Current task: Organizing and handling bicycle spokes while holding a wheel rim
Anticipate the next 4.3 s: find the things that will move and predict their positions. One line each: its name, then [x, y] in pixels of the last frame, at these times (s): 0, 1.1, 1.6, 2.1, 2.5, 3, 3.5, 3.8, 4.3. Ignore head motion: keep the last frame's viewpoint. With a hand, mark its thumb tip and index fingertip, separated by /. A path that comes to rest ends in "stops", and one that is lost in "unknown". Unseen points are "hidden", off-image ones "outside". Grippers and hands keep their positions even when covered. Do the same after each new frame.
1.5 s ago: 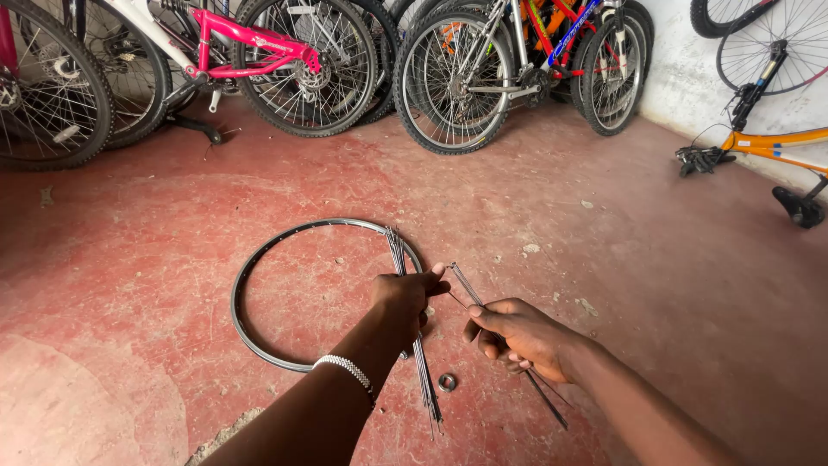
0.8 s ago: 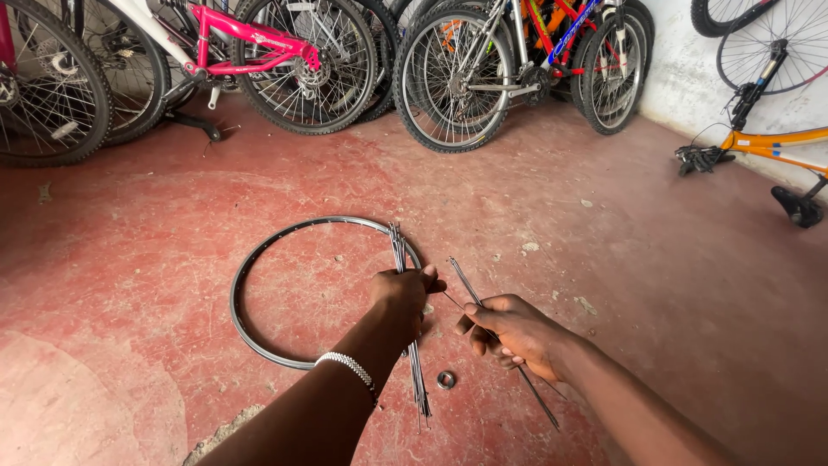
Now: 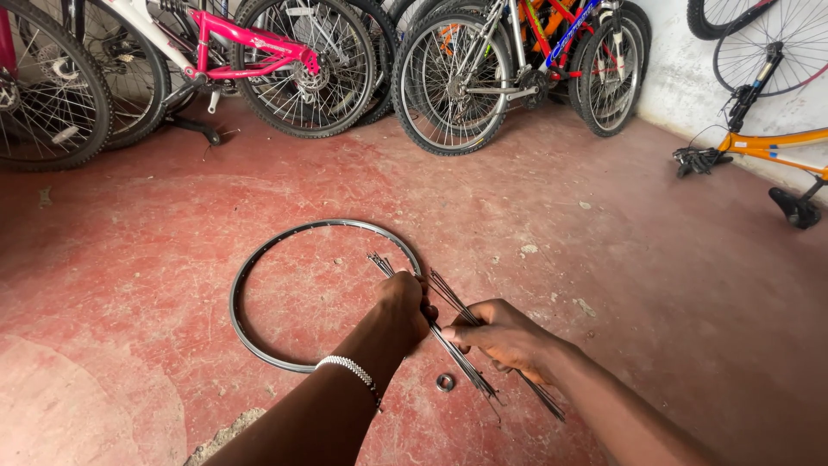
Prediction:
thick bundle of metal spokes: [432, 325] [399, 335] [397, 337] [413, 331] [434, 340] [424, 335] [408, 331] [414, 329] [413, 323]
thin bundle of metal spokes: [494, 343] [526, 322] [533, 326] [531, 328] [508, 336] [497, 356] [498, 351] [501, 355] [507, 355]
left hand: [403, 281]/[423, 288] [377, 275]/[393, 301] [412, 332]/[390, 301] [429, 274]/[429, 276] [462, 289]/[464, 290] [438, 277]/[449, 288] [419, 270]/[425, 286] [429, 269]/[437, 281] [444, 285]/[448, 287]
right hand: [450, 333]/[458, 341] [497, 299]/[497, 311] [495, 313]/[498, 318] [490, 301]/[490, 326] [482, 299]/[480, 330] [460, 300]/[457, 351] [463, 310]/[468, 343] [460, 305]/[463, 352] [463, 299]/[467, 354]

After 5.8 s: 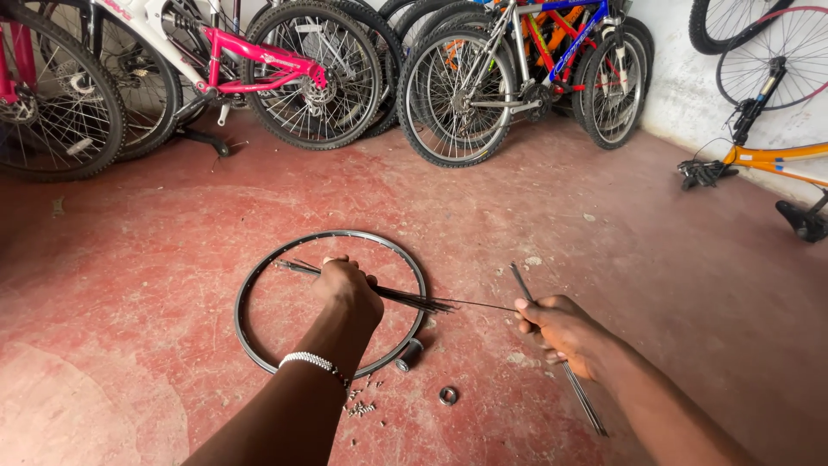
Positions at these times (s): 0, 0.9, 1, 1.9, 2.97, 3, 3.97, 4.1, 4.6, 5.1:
thick bundle of metal spokes: [364, 286] [445, 309] [446, 309] [406, 328] [417, 345] [417, 344] [411, 329] [412, 329] [405, 326] [400, 331]
thin bundle of metal spokes: [555, 346] [532, 333] [530, 333] [503, 349] [505, 345] [505, 346] [489, 355] [492, 350] [500, 346] [506, 343]
left hand: [328, 267]/[336, 264] [488, 316]/[481, 308] [484, 312]/[481, 306] [422, 269]/[428, 280] [424, 288]/[432, 305] [425, 288]/[429, 301] [418, 269]/[436, 271] [419, 272]/[431, 271] [407, 264]/[421, 261] [385, 271]/[400, 266]
right hand: [519, 303]/[520, 324] [497, 287]/[496, 314] [501, 281]/[494, 306] [466, 311]/[465, 338] [466, 310]/[463, 329] [466, 310]/[462, 328] [452, 315]/[446, 338] [452, 312]/[453, 332] [465, 302]/[461, 324] [470, 305]/[483, 325]

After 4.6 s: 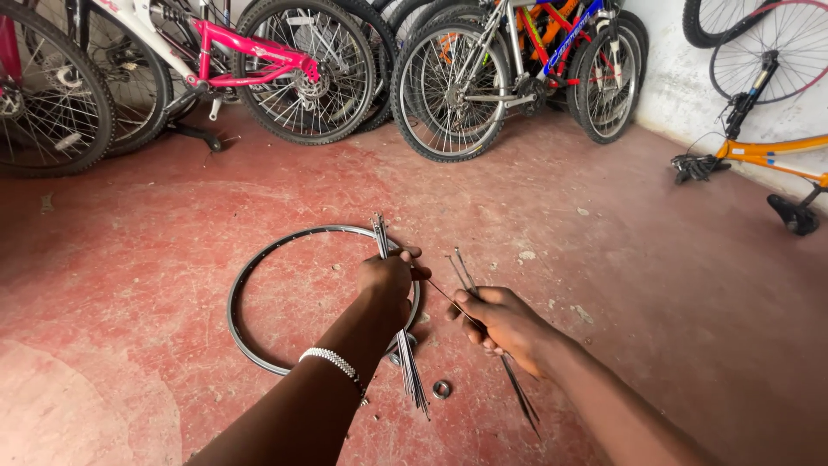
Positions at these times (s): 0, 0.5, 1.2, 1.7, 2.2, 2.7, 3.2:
thick bundle of metal spokes: [399, 317] [394, 322] [382, 308] [417, 315] [406, 305] [412, 312] [420, 310]
thin bundle of metal spokes: [493, 337] [499, 333] [509, 345] [493, 351] [497, 345] [510, 355] [519, 357]
left hand: [401, 256]/[415, 252] [379, 263]/[394, 258] [374, 251]/[386, 245] [440, 265]/[444, 263] [440, 265]/[440, 260] [466, 285]/[457, 282] [467, 287]/[470, 295]
right hand: [458, 293]/[455, 315] [463, 295]/[476, 315] [467, 306]/[476, 332] [448, 289]/[458, 319] [451, 301]/[455, 327] [460, 309]/[465, 333] [466, 294]/[464, 316]

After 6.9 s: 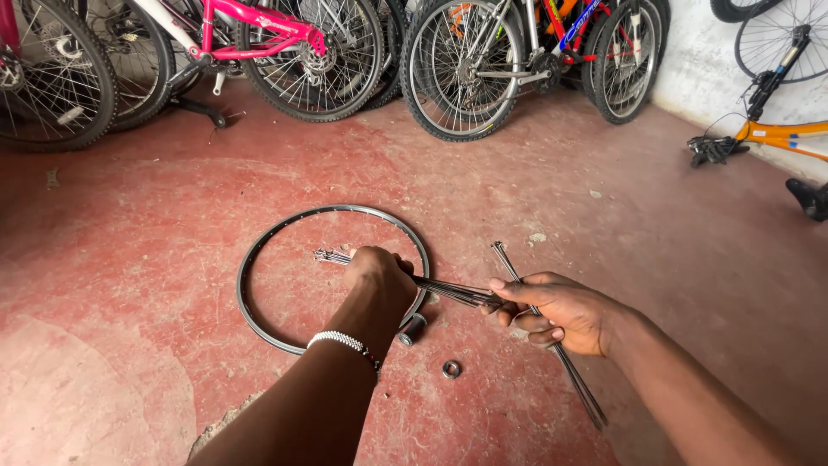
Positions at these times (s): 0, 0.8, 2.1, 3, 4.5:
thick bundle of metal spokes: [408, 278] [408, 281] [438, 313] [409, 291] [394, 288]
thin bundle of metal spokes: [549, 333] [588, 300] [522, 317] [521, 303] [537, 327]
left hand: [369, 255]/[369, 268] [351, 250]/[375, 269] [472, 261]/[464, 274] [416, 232]/[395, 262] [405, 243]/[404, 253]
right hand: [495, 287]/[498, 311] [565, 236]/[560, 260] [481, 267]/[486, 284] [485, 285]/[486, 309] [502, 306]/[507, 335]

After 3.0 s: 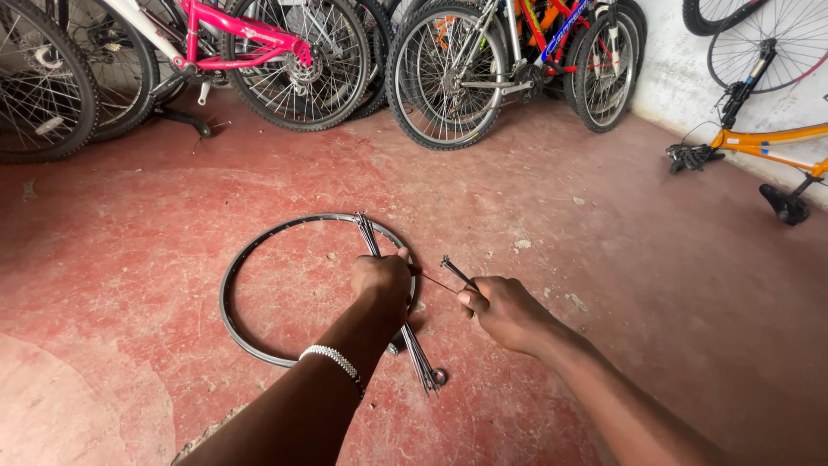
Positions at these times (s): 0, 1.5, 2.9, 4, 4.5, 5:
thick bundle of metal spokes: [396, 304] [381, 301] [424, 308] [384, 314] [391, 315] [383, 308]
thin bundle of metal spokes: [506, 315] [523, 338] [502, 333] [525, 329] [521, 324] [516, 320]
left hand: [402, 245]/[382, 275] [392, 256]/[390, 267] [395, 268]/[411, 267] [397, 258]/[369, 282] [407, 261]/[395, 281] [388, 263]/[358, 287]
right hand: [471, 297]/[472, 321] [487, 318]/[493, 346] [453, 324]/[458, 321] [483, 310]/[491, 328] [477, 306]/[480, 328] [481, 308]/[486, 332]

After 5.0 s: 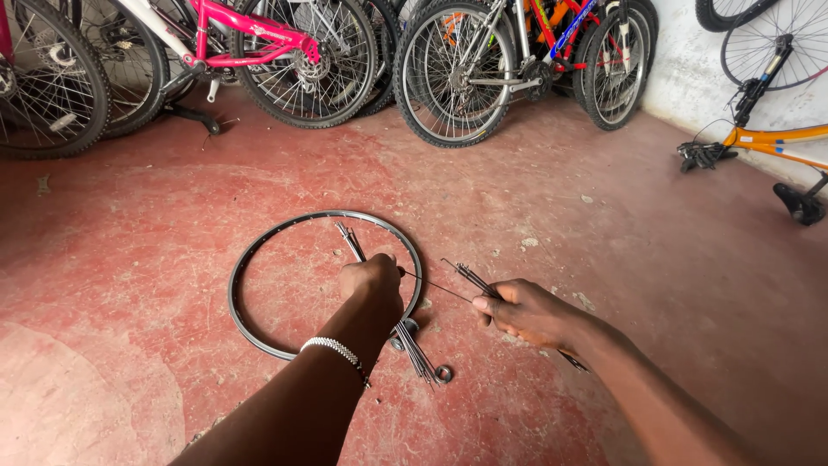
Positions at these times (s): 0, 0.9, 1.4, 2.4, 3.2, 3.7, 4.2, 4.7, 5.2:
thick bundle of metal spokes: [386, 303] [389, 322] [405, 308] [417, 309] [400, 296] [399, 283] [395, 281] [385, 278] [414, 307]
thin bundle of metal spokes: [519, 316] [537, 295] [520, 302] [501, 316] [496, 328] [502, 319] [505, 312] [513, 312] [501, 337]
left hand: [391, 258]/[360, 283] [372, 304]/[382, 296] [432, 268]/[430, 279] [415, 253]/[421, 266] [410, 251]/[391, 266] [407, 238]/[395, 253] [395, 242]/[397, 256] [396, 236]/[390, 251] [449, 252]/[442, 260]
right hand: [484, 303]/[489, 328] [545, 245]/[516, 255] [498, 257]/[483, 267] [470, 279]/[469, 298] [460, 293]/[455, 303] [467, 285]/[464, 309] [476, 286]/[478, 311] [483, 293]/[485, 319] [459, 295]/[461, 323]

